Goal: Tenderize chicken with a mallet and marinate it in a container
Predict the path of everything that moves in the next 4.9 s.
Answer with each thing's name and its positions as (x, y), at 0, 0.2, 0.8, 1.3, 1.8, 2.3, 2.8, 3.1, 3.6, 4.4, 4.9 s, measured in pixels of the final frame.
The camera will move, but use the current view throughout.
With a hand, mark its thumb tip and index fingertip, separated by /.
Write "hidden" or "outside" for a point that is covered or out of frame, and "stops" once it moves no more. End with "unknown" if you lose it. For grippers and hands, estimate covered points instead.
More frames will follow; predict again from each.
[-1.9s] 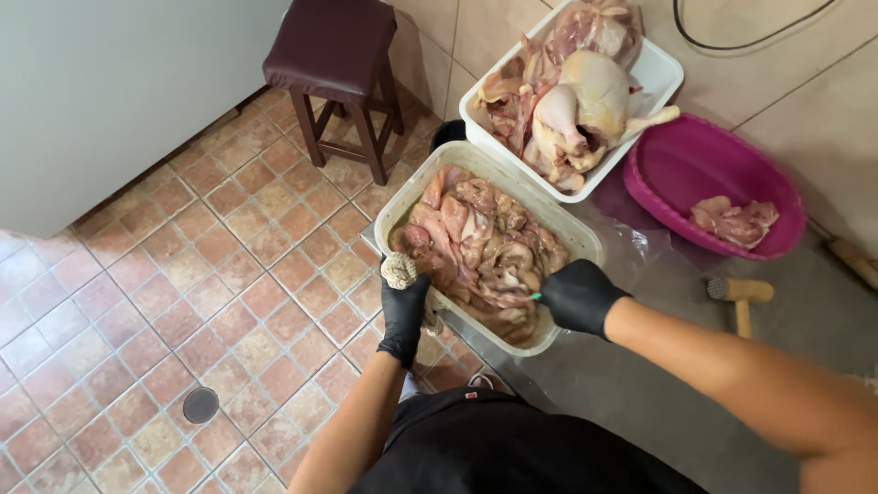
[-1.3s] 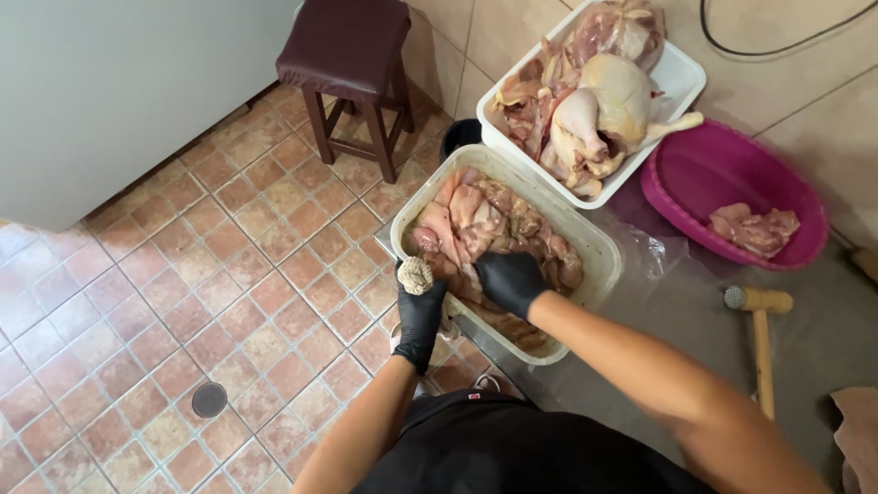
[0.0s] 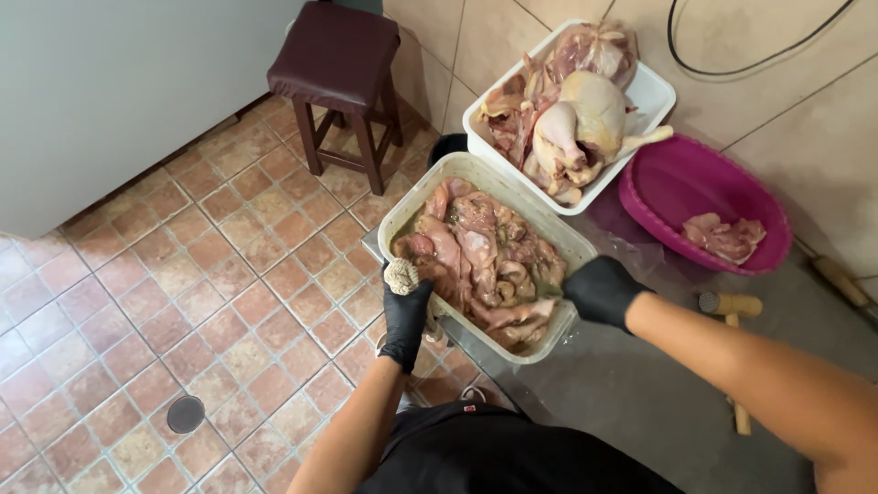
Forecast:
metal spoon with teal handle: (549, 291) (522, 259) (547, 290) (533, 271) (518, 250) (500, 311) (513, 262) (524, 311) (462, 272) (490, 253) (508, 239)
right hand: (551, 297)/(554, 299) (518, 264)/(521, 264) (559, 289)/(563, 300) (491, 262)/(498, 269) (545, 261)/(554, 267) (517, 310)/(524, 314) (527, 268)/(529, 274) (531, 305)/(540, 309) (487, 274)/(488, 277) (495, 261)/(499, 265) (536, 250)/(544, 258)

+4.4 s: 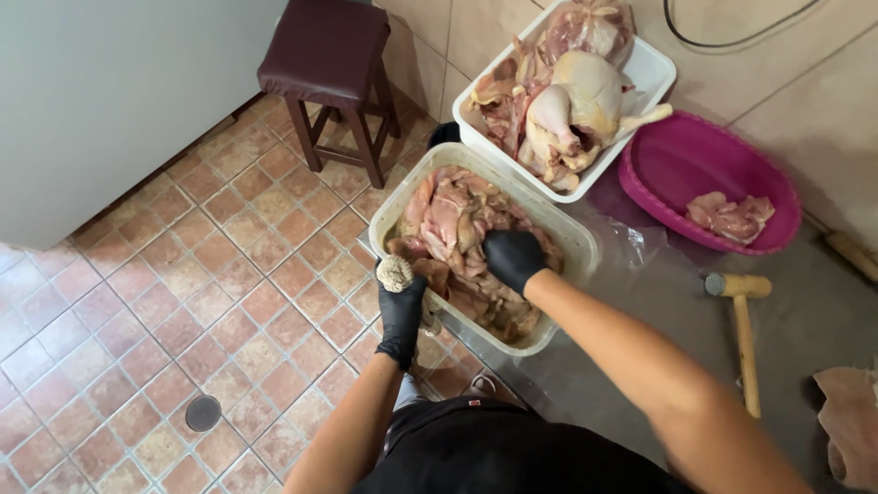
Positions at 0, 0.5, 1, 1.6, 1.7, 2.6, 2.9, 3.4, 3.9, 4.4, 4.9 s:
metal spoon with teal handle: (485, 247) (503, 233) (490, 283) hidden hidden (488, 290) (545, 291) (482, 262) (521, 285) (503, 286) (495, 203)
right hand: (493, 254)/(498, 258) (532, 242)/(541, 250) (503, 280)/(516, 279) (511, 247)/(518, 251) (489, 245)/(494, 248) (504, 280)/(509, 283) (555, 281)/(558, 284) (500, 256)/(506, 263) (534, 286)/(540, 299) (511, 290)/(521, 294) (513, 196)/(518, 204)

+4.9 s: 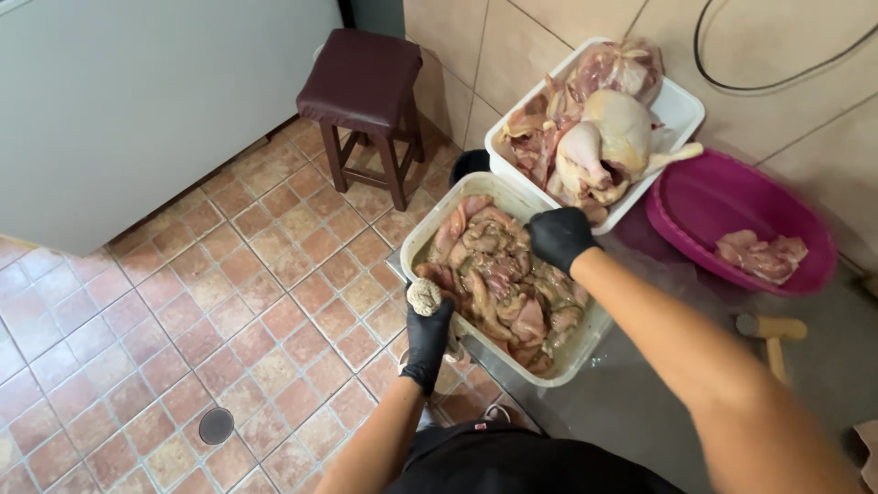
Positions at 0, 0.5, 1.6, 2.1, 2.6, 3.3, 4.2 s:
metal spoon with teal handle: (523, 231) (514, 287) (533, 301) (529, 294) (547, 313) hidden (473, 265)
right hand: (541, 224)/(545, 232) (520, 290)/(539, 292) (546, 290)/(548, 286) (540, 308)/(538, 290) (560, 311)/(559, 321) (494, 274)/(510, 271) (463, 274)/(479, 278)

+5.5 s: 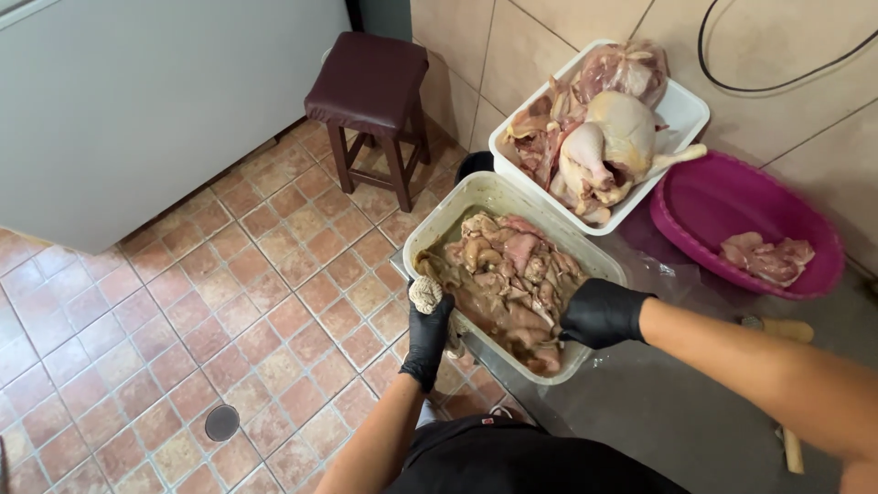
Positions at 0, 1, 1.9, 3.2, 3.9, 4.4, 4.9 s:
metal spoon with teal handle: (557, 339) (554, 242) (513, 281) (539, 274) (488, 282) (542, 307) (581, 311)
right hand: (549, 316)/(564, 313) (565, 245)/(574, 255) (502, 287)/(518, 313) (550, 272)/(570, 282) (499, 279)/(508, 290) (543, 288)/(548, 296) (570, 291)/(578, 300)

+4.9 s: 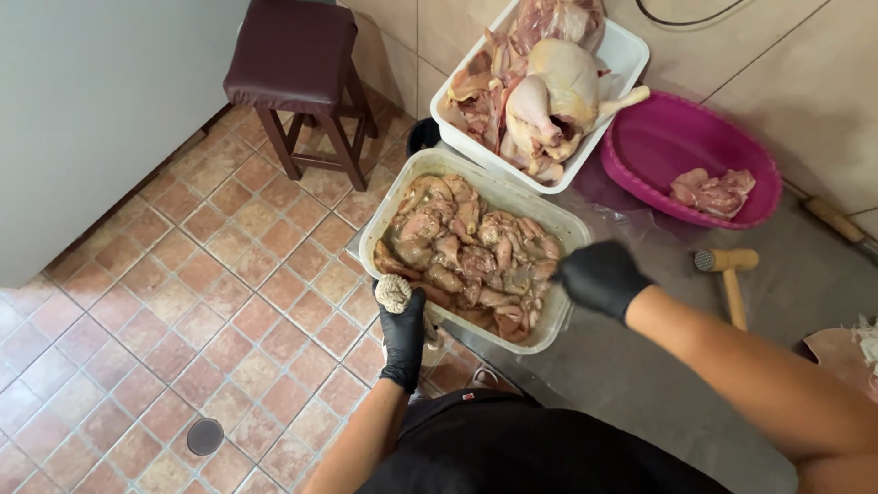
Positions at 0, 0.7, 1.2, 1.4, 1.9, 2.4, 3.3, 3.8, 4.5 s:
metal spoon with teal handle: (547, 276) (535, 250) (444, 227) (475, 228) (478, 252) (481, 274) (484, 288) (470, 265) (415, 213)
right hand: (534, 258)/(544, 266) (509, 248)/(505, 234) (449, 224)/(433, 210) (472, 234)/(470, 232) (441, 237)/(455, 241) (502, 264)/(513, 267) (490, 262)/(505, 269) (482, 265)/(495, 272) (429, 214)/(443, 220)

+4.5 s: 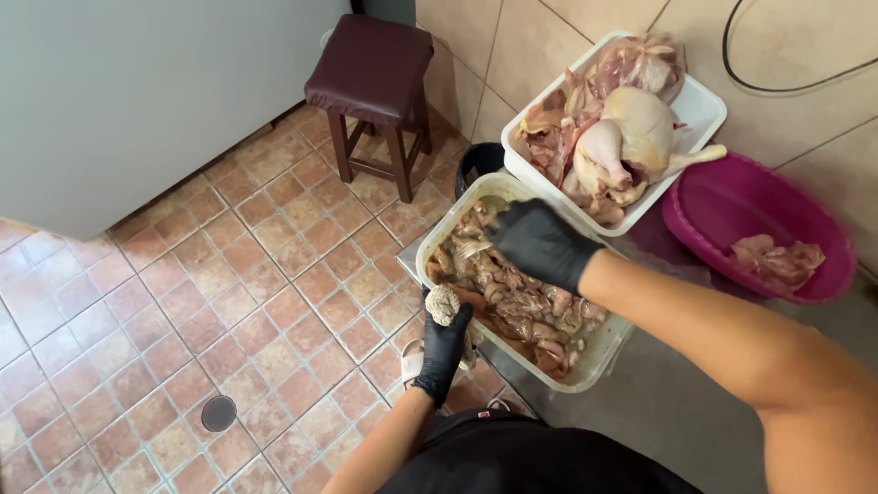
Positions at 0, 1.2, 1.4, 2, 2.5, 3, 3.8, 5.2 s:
metal spoon with teal handle: (486, 232) (541, 200) (571, 209) (584, 215) (634, 279) (580, 354) (553, 335) (536, 281)
beige knitted cloth: (442, 305) (418, 282) (413, 266) (423, 239) (419, 239) (419, 241) (415, 269) (391, 316)
left hand: (472, 301)/(428, 280) (437, 283)/(416, 256) (433, 266)/(418, 245) (446, 244)/(433, 231) (444, 246)/(433, 231) (446, 247)/(434, 232) (446, 275)/(433, 263) (400, 301)/(401, 304)
right hand: (500, 235)/(512, 243) (564, 203)/(560, 203) (593, 216)/(589, 217) (605, 217)/(604, 221) (646, 287)/(648, 292) (592, 364)/(604, 372) (574, 334)/(578, 343) (557, 297)/(557, 308)

